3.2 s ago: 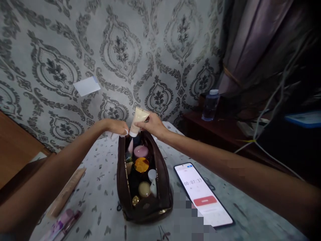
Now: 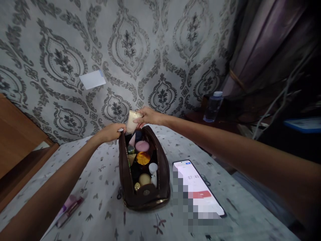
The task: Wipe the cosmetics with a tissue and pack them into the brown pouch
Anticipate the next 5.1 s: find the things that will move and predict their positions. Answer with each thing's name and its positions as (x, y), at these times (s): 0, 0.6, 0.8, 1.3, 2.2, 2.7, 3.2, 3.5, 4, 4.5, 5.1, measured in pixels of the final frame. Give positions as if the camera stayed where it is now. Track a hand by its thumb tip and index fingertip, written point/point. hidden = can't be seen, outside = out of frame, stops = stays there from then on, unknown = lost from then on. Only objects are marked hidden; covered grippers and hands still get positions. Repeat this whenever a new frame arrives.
cream tube with white cap: (132, 123) (139, 118) (138, 120) (134, 125) (129, 129) (128, 132) (128, 133) (129, 133) (129, 134) (129, 132) (129, 136)
right hand: (131, 124)/(134, 121) (135, 113)/(134, 113) (135, 125)/(132, 117) (141, 128)/(132, 126) (130, 134)/(127, 130) (130, 135)/(130, 134) (129, 135)/(131, 137) (128, 136)/(133, 137) (130, 132)/(131, 135) (130, 134)/(132, 133) (132, 125)/(132, 125)

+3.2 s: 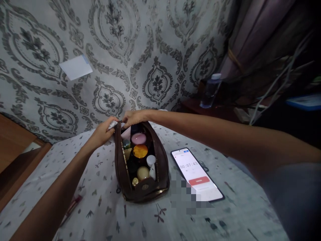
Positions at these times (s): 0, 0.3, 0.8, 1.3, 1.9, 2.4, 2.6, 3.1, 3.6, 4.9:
cream tube with white cap: (123, 126) (123, 126) (124, 127) (124, 125) (124, 129) (124, 128) (124, 127) (123, 124) (137, 114) hidden
white tissue: (112, 125) (113, 125) (113, 124) (113, 125) (113, 125) (113, 125) (113, 125) (111, 125) (121, 118) hidden
left hand: (113, 129)/(118, 123) (114, 129)/(119, 122) (114, 129)/(119, 122) (113, 129)/(119, 122) (113, 129)/(119, 122) (114, 129)/(122, 121) (114, 128)/(123, 123) (113, 129)/(120, 125) (123, 119)/(131, 120) (126, 126)/(131, 124)
right hand: (124, 129)/(126, 130) (123, 129)/(128, 130) (125, 126)/(126, 128) (125, 127)/(127, 126) (125, 117)/(126, 118) (124, 130)/(125, 129) (125, 130)/(127, 129) (124, 127)/(128, 126) (138, 116)/(143, 115) (144, 132)/(144, 135)

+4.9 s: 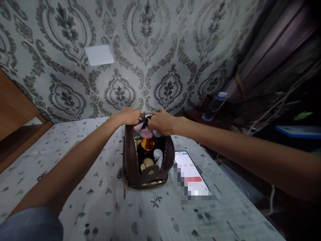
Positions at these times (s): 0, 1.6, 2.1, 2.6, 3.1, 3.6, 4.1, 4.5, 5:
white tissue: hidden (54, 216) (26, 198) (69, 188) (82, 197) (97, 190) (92, 208) (101, 209) (97, 213)
pink lip gloss: (72, 183) (72, 183) (72, 183) (77, 180) (98, 211) (109, 199) (104, 199) (114, 193) (110, 198)
left hand: (137, 120)/(140, 119) (60, 218)/(67, 202) (38, 196)/(41, 186) (70, 191)/(72, 180) (85, 197)/(91, 178) (103, 184)/(98, 191) (101, 181)/(101, 193) (106, 189)/(115, 190) (100, 185)/(103, 196)
right hand: (155, 128)/(153, 130) (148, 165)/(144, 169) (165, 189)/(151, 195) outside (89, 228)/(90, 206) (87, 232)/(97, 202) (84, 235)/(99, 217) (99, 221)/(111, 200) (104, 212)/(115, 200)

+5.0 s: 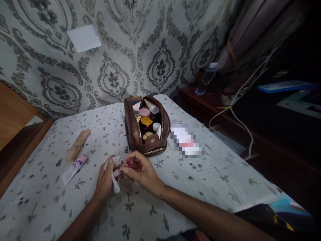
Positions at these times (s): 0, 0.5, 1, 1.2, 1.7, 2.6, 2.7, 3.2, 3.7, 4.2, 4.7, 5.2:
cream tube with white cap: (151, 106) (151, 106) (151, 106) (151, 106) (154, 109) (149, 107) (149, 102) (139, 93) (137, 96) (156, 88) (165, 94) (168, 91)
white tissue: (116, 175) (109, 173) (142, 104) (149, 100) (148, 102) (146, 106) (145, 99) (131, 95) (128, 98) (135, 95) (148, 151) (145, 141)
pink lip gloss: (123, 167) (117, 171) (162, 143) (192, 120) (198, 123) (192, 124) (190, 121) (152, 100) hidden hidden hidden hidden
left hand: (113, 155)/(117, 165) (111, 153)/(119, 163) (138, 103)/(148, 103) (147, 101)/(154, 103) (150, 108)/(151, 106) (148, 106)/(153, 105) (150, 103)/(152, 101) (142, 95)/(138, 91) (138, 99)/(134, 95) (148, 94)/(145, 87) (139, 151)/(153, 140) (133, 138)/(150, 129)
right hand: (121, 168)/(128, 163) (122, 174)/(127, 169) (168, 143)/(166, 143) (202, 123)/(197, 127) (205, 124)/(202, 129) (199, 126)/(197, 132) (198, 124)/(197, 131) (155, 101)/(155, 102) (145, 107)/(147, 101) (146, 98)/(150, 91) (156, 99)/(155, 102) (162, 91)/(163, 89)

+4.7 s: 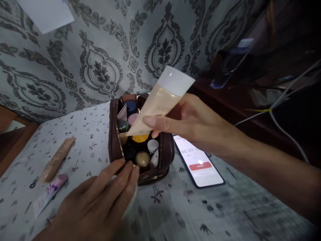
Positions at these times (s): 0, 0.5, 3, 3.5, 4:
cream tube with white cap: (160, 102) (169, 92) (161, 76) (153, 83) (159, 84)
white tissue: (131, 197) (127, 181) (132, 100) (123, 100) hidden
brown zip pouch: (141, 139) (141, 139) (138, 144) (137, 145) hidden
left hand: (117, 197)/(141, 175) (108, 174)/(137, 158) (134, 109)/(130, 102) (120, 106)/(118, 103) unknown
right hand: (134, 123)/(140, 122) (151, 101)/(156, 93) (161, 75)/(166, 72) (153, 81)/(157, 79) (158, 82)/(163, 81)

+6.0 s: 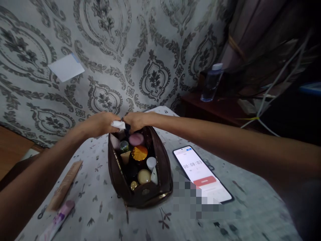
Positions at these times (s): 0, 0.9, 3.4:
white tissue: (118, 125) (122, 132) (115, 140)
left hand: (117, 130)/(119, 129) (126, 136)/(120, 136) (112, 151)/(117, 141)
right hand: (132, 133)/(127, 128) (126, 131)/(121, 128) (133, 135)/(120, 135)

